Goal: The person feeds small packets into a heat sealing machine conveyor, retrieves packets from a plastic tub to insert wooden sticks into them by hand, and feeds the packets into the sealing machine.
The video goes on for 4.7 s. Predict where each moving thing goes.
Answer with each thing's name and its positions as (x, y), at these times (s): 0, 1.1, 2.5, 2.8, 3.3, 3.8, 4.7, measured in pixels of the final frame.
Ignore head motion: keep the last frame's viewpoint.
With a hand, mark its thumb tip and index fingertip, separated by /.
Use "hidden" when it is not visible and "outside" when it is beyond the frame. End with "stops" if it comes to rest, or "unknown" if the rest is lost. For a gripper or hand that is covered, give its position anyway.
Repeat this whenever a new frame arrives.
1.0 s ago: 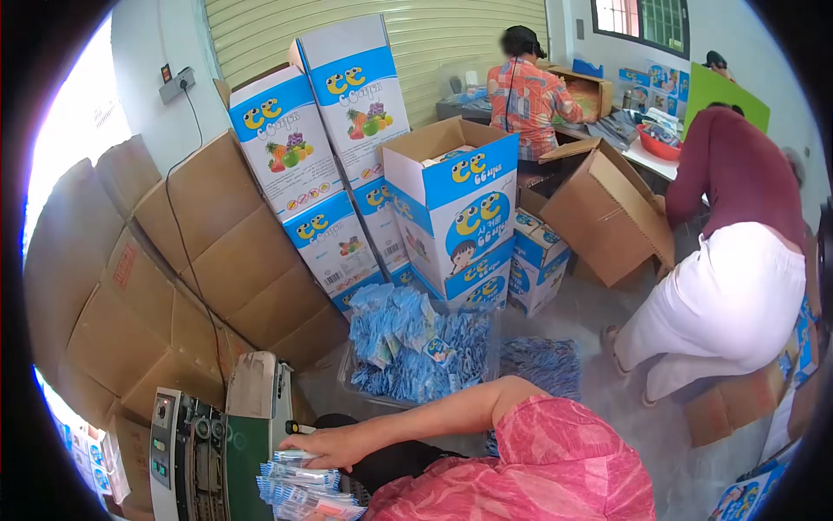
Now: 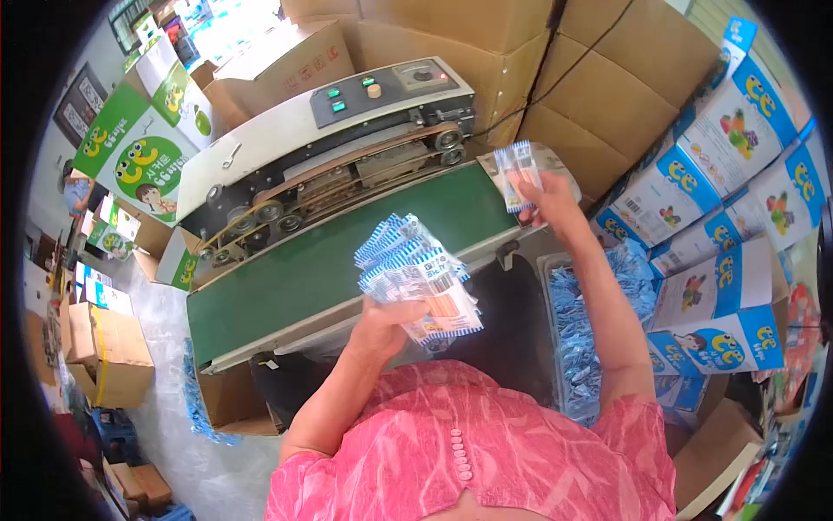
stack of blue-striped packets: (416, 280) (408, 273) (386, 269) (390, 267) (402, 258) (400, 264) (413, 273)
small clear blue-edged packet: (518, 176) (322, 222) hidden hidden hidden hidden hidden
small clear blue-edged packet: hidden hidden (465, 163) (404, 185) (404, 185) (404, 185) hidden
small clear blue-edged packet: hidden hidden hidden hidden (440, 207) (454, 169) (294, 234)
left hand: (421, 308)/(426, 261) (410, 311)/(422, 251) (381, 303)/(389, 256) (391, 299)/(393, 253) (411, 286)/(409, 241) (401, 299)/(408, 251) (413, 306)/(414, 252)
right hand: (514, 180)/(510, 183) (442, 241)/(434, 236) (468, 160)/(469, 162) (440, 194)/(437, 189) (459, 215)/(453, 214) (468, 173)/(467, 177) (503, 172)/(496, 177)

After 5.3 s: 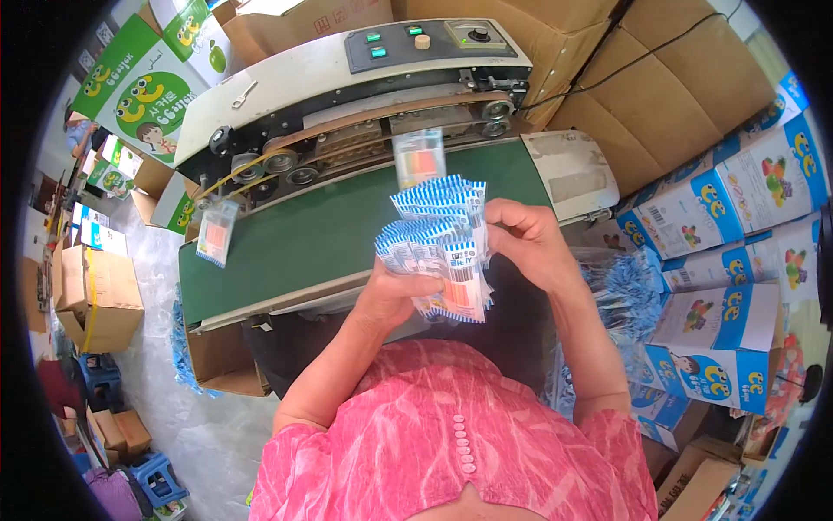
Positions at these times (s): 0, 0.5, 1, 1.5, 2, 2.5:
stack of blue-striped packets: (437, 247) (453, 255) (457, 251) (447, 249) (434, 243) (451, 239)
small clear blue-edged packet: hidden hidden hidden (513, 197) (489, 150) (378, 173)
left hand: (436, 287)/(443, 229) (451, 295)/(458, 237) (451, 293)/(459, 232) (448, 287)/(452, 226) (437, 282)/(438, 225) (446, 283)/(447, 225)
right hand: (480, 239)/(472, 229) (491, 242)/(486, 237) (494, 238)/(492, 226) (510, 217)/(501, 208) (508, 152)/(503, 152) (494, 218)/(485, 212)

